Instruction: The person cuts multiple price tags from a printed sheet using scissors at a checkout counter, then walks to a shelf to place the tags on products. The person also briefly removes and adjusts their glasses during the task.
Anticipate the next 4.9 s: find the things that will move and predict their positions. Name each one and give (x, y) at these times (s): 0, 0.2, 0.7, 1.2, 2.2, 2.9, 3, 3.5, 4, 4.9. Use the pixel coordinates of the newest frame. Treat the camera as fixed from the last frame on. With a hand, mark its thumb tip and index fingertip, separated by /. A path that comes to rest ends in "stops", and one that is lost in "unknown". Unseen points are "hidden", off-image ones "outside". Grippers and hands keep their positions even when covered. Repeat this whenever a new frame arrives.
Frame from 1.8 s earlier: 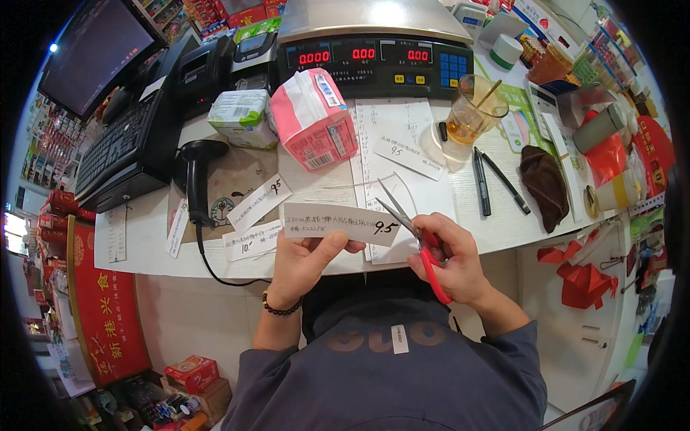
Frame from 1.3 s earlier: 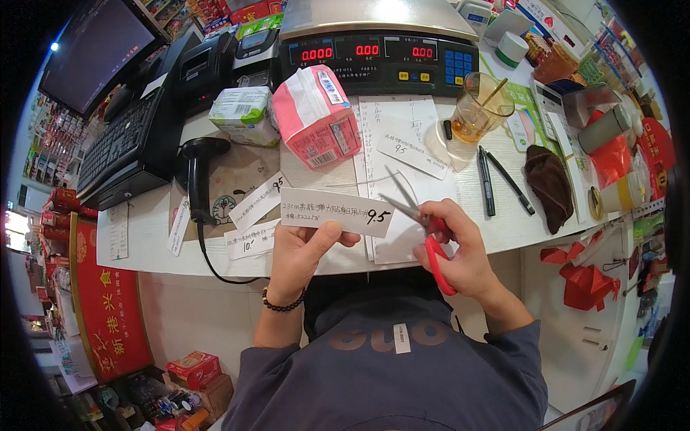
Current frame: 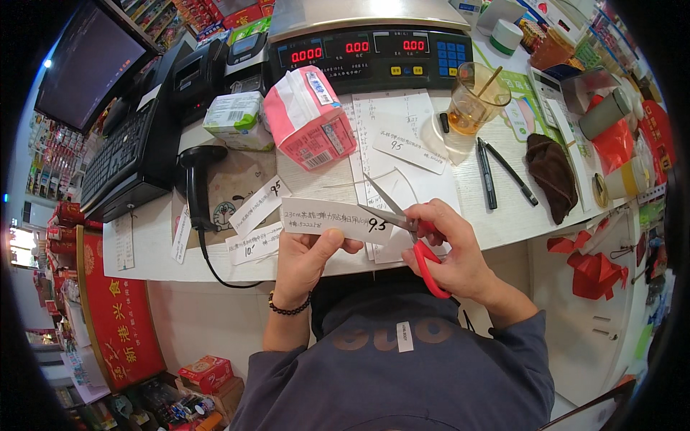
red-handled scissors: (414, 231) (415, 233) (414, 237) (411, 242) (434, 218) (419, 220) (419, 221) (418, 222) (419, 225) (433, 211)
white paper price tag marked 9.5: (336, 219) (336, 221) (327, 223) (322, 226) (357, 221) (384, 237) (384, 237) (384, 238) (383, 239) (367, 228)
left hand: (336, 231)/(345, 215) (335, 233)/(343, 216) (330, 236)/(335, 218) (323, 238)/(330, 224) (345, 237)/(344, 222) (372, 250)/(373, 233) (372, 250)/(374, 233) (373, 252)/(375, 231) (371, 251)/(374, 234) (352, 237)/(358, 216)
right hand: (407, 257)/(405, 216) (408, 257)/(406, 219) (410, 259)/(404, 225) (414, 263)/(404, 233) (424, 243)/(423, 211) (410, 245)/(410, 209) (409, 246)/(409, 209) (405, 249)/(409, 212) (406, 249)/(410, 214) (420, 232)/(424, 202)

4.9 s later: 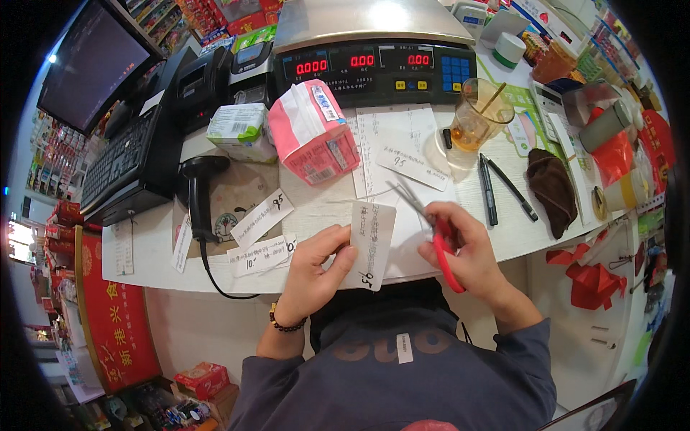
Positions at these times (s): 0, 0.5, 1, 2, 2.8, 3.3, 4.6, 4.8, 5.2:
red-handled scissors: (436, 228) (422, 233) (421, 233) (423, 238) (426, 244) (431, 239) stops
white paper price tag marked 9.5: (370, 245) (380, 247) (383, 249) (382, 250) (372, 252) (371, 242) (379, 249) stops
left hand: (354, 253)/(361, 232) (365, 258)/(370, 239) (371, 260)/(376, 241) (369, 260)/(374, 241) (354, 257)/(364, 236) (350, 248)/(360, 222) (357, 246)/(373, 231) stops
right hand: (422, 249)/(427, 219) (410, 258)/(415, 224) (409, 260)/(414, 221) (409, 262)/(414, 228) (416, 268)/(417, 236) (423, 263)/(423, 232) stops

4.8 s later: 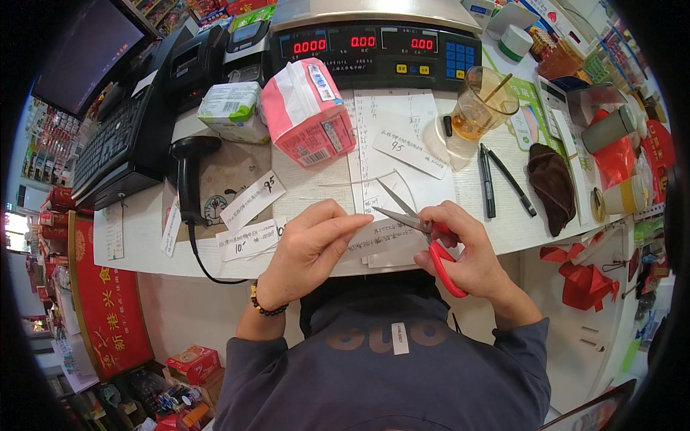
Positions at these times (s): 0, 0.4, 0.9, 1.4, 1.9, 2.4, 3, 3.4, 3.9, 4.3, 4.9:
red-handled scissors: (429, 232) (429, 233) (429, 235) (427, 238) (426, 242) (440, 228) (446, 206) (433, 206) (441, 214) (425, 221) (420, 221)
white paper price tag marked 9.5: (372, 238) (371, 239) (370, 240) (360, 241) (354, 243) (357, 238) (370, 203) (375, 242) (375, 226) (384, 235) (385, 235)
left hand: (350, 232)/(366, 218) (348, 236)/(365, 219) (349, 238)/(367, 220) (335, 237)/(361, 222) (331, 239)/(360, 224) (335, 231)/(353, 221) (358, 225)/(362, 200) (352, 228)/(356, 198) (365, 230)/(358, 219) (374, 240)/(366, 233) (376, 242)/(368, 234)

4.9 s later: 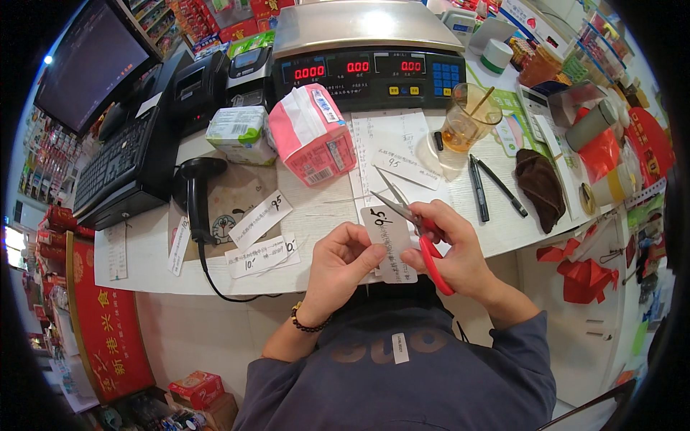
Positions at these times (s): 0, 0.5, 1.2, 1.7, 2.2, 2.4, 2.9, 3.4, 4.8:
red-handled scissors: (420, 227) (420, 228) (421, 230) (421, 232) (421, 233) (421, 234) (443, 211) (461, 199) (422, 233)
white paper price tag marked 9.5: (389, 244) (387, 242) (372, 238) (368, 238) (365, 238) (365, 239) (366, 241) (387, 221) (351, 248)
left hand: (381, 250)/(373, 244) (378, 247)/(370, 241) (359, 245)/(358, 225) unknown
right hand: (404, 258)/(409, 211) (403, 256)/(408, 212) (408, 256)/(410, 218) (411, 256)/(411, 221) (411, 257)/(409, 223) (412, 258)/(411, 227) (424, 230)/(423, 198) (440, 208)/(444, 185) (399, 251)/(404, 224)

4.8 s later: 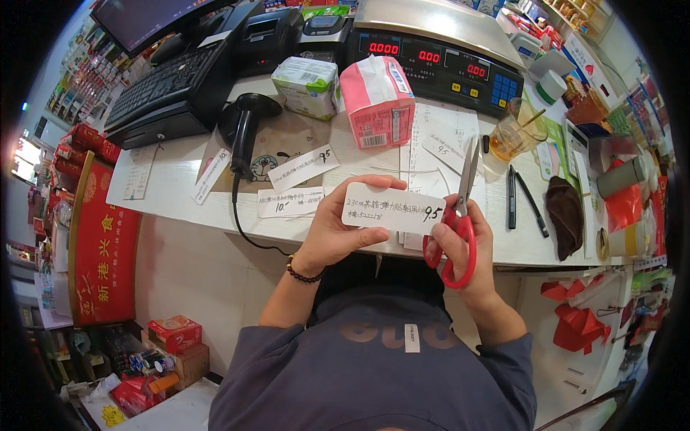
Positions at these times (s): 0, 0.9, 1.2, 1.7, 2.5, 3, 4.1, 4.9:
red-handled scissors: (459, 215) (441, 255) (431, 262) (430, 264) (443, 193) (317, 165) (323, 180) (333, 181)
white paper price tag marked 9.5: (392, 210) (370, 181) (384, 187) (388, 189) (397, 256) (299, 265) (268, 255) (279, 254)
left hand: (391, 238)/(388, 181) (371, 191)/(380, 184) (382, 196)/(392, 190) (389, 197)/(398, 193) (399, 277)/(409, 239) (286, 267)/(316, 238) (279, 275)/(273, 229) (289, 274)/(285, 229)
right hand: (436, 227)/(444, 204) (426, 275)/(425, 247) (419, 277)/(416, 254) (418, 275)/(415, 255) (448, 206)/(446, 178) (331, 176)/(316, 156) (333, 190)/(322, 169) (338, 200)/(329, 172)

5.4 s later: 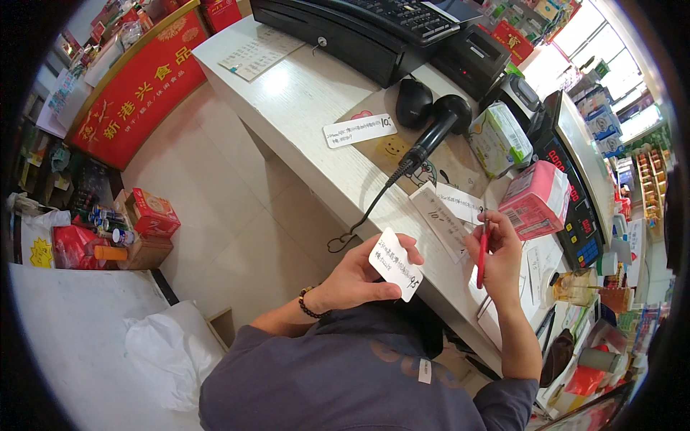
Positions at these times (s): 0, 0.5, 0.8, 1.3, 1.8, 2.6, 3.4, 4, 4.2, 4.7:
red-handled scissors: (483, 237) (507, 250) (499, 259) (498, 270) (494, 266) (510, 287) (476, 347) (480, 345) stops
white paper price tag marked 9.5: (396, 264) (431, 242) (430, 248) (427, 260) (415, 255) (428, 232) (479, 277) (488, 280) stops
white paper price tag marked 10: (442, 220) (456, 245) (448, 259) (442, 269) (438, 266) (456, 226) stops
left hand: (401, 295)/(412, 241) (447, 275)/(452, 225) (450, 289)/(459, 234) (443, 298)/(455, 246) (433, 293)/(444, 234) (430, 240)/(435, 227) (482, 282)/(483, 278) (494, 286)/(495, 280) stops
right hand: (468, 240)/(478, 221) (488, 260)/(498, 240) (478, 269)/(488, 251) (474, 276)/(488, 254) (470, 272)/(485, 250) (500, 300)/(495, 273) (467, 359)/(465, 335) (469, 356)/(471, 332) stops

